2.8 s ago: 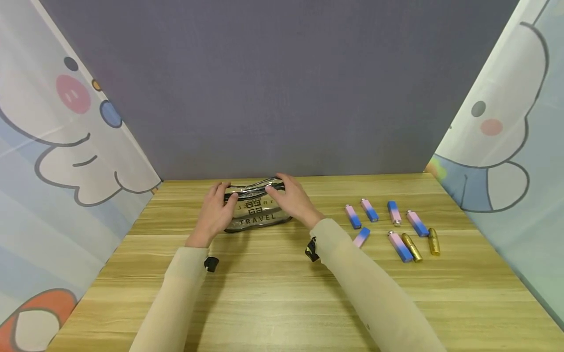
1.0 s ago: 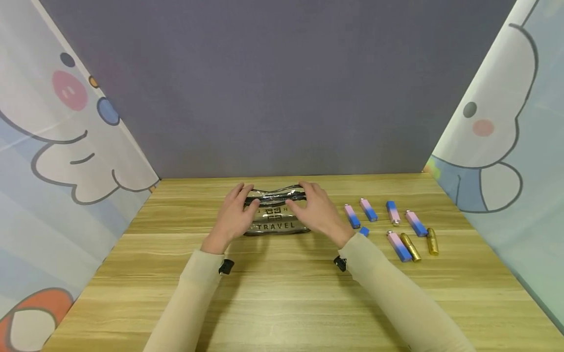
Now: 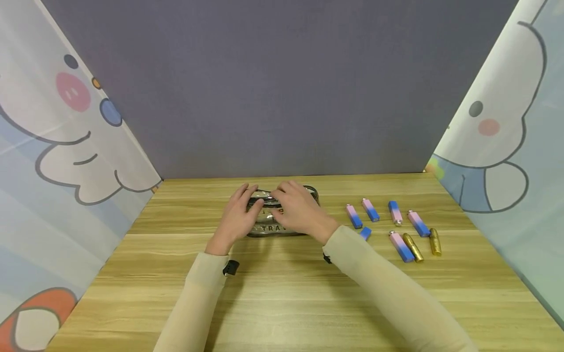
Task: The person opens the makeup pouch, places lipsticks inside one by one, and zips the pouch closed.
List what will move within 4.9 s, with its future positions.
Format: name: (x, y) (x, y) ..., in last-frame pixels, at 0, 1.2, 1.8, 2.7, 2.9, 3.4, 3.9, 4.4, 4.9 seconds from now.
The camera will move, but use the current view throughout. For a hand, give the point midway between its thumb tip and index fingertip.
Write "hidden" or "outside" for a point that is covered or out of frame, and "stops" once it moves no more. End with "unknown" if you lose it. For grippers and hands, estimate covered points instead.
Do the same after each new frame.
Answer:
left hand: (257, 192) (233, 194) (234, 208) (236, 216) stops

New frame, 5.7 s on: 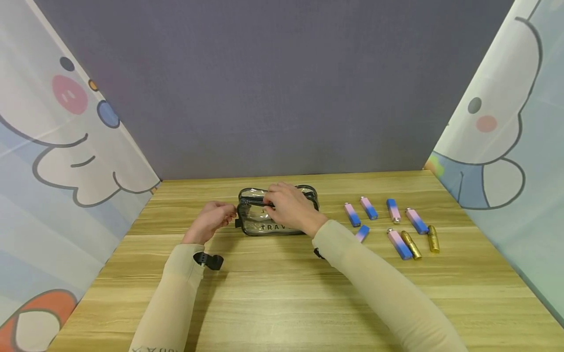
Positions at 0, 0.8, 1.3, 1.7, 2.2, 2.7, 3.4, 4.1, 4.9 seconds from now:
left hand: (231, 213) (229, 210) (231, 206) (231, 205) (230, 203) (231, 199) (238, 196) (240, 196) (243, 198)
right hand: (262, 210) (262, 210) (262, 210) (262, 210) (262, 210) (262, 211) (262, 211) (266, 210) (276, 209)

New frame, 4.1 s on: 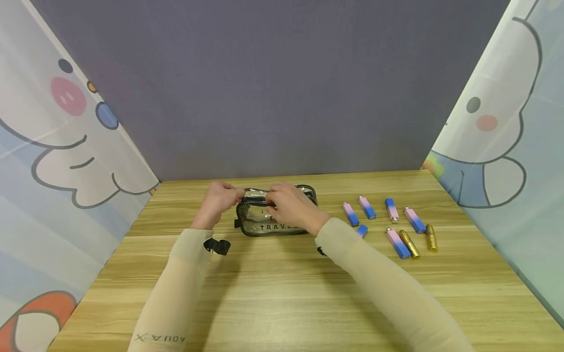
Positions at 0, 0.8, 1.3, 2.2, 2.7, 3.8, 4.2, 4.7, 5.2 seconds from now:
left hand: (239, 197) (242, 198) (246, 198) (252, 197) (253, 199) (262, 197) (263, 196) stops
right hand: (264, 211) (274, 209) (273, 210) (272, 210) (284, 206) stops

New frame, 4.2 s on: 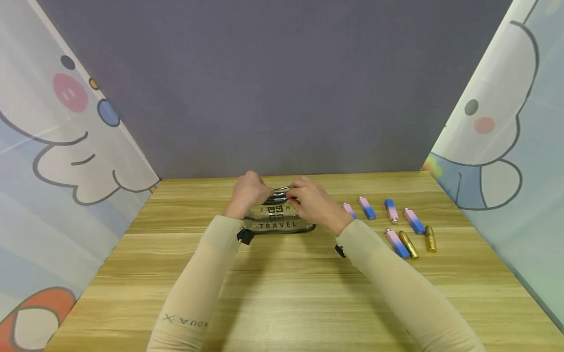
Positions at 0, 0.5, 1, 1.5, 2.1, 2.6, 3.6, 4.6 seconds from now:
left hand: (265, 195) (269, 193) (266, 192) (270, 193) (276, 194) (280, 193) (271, 206) (274, 206)

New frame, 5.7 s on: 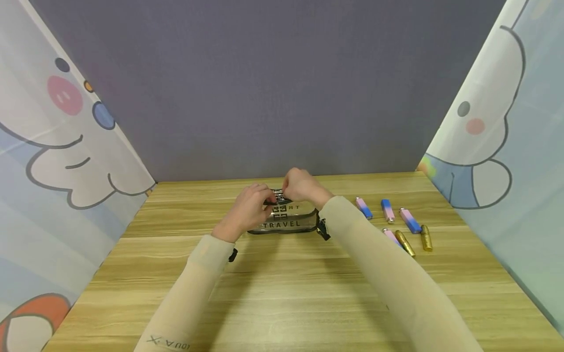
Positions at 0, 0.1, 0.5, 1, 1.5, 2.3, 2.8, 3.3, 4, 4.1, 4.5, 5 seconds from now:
right hand: (286, 197) (288, 197) (294, 192) (300, 191) (306, 190) (313, 192) (313, 191) (320, 192) (325, 196) (325, 196) (325, 199) (325, 205)

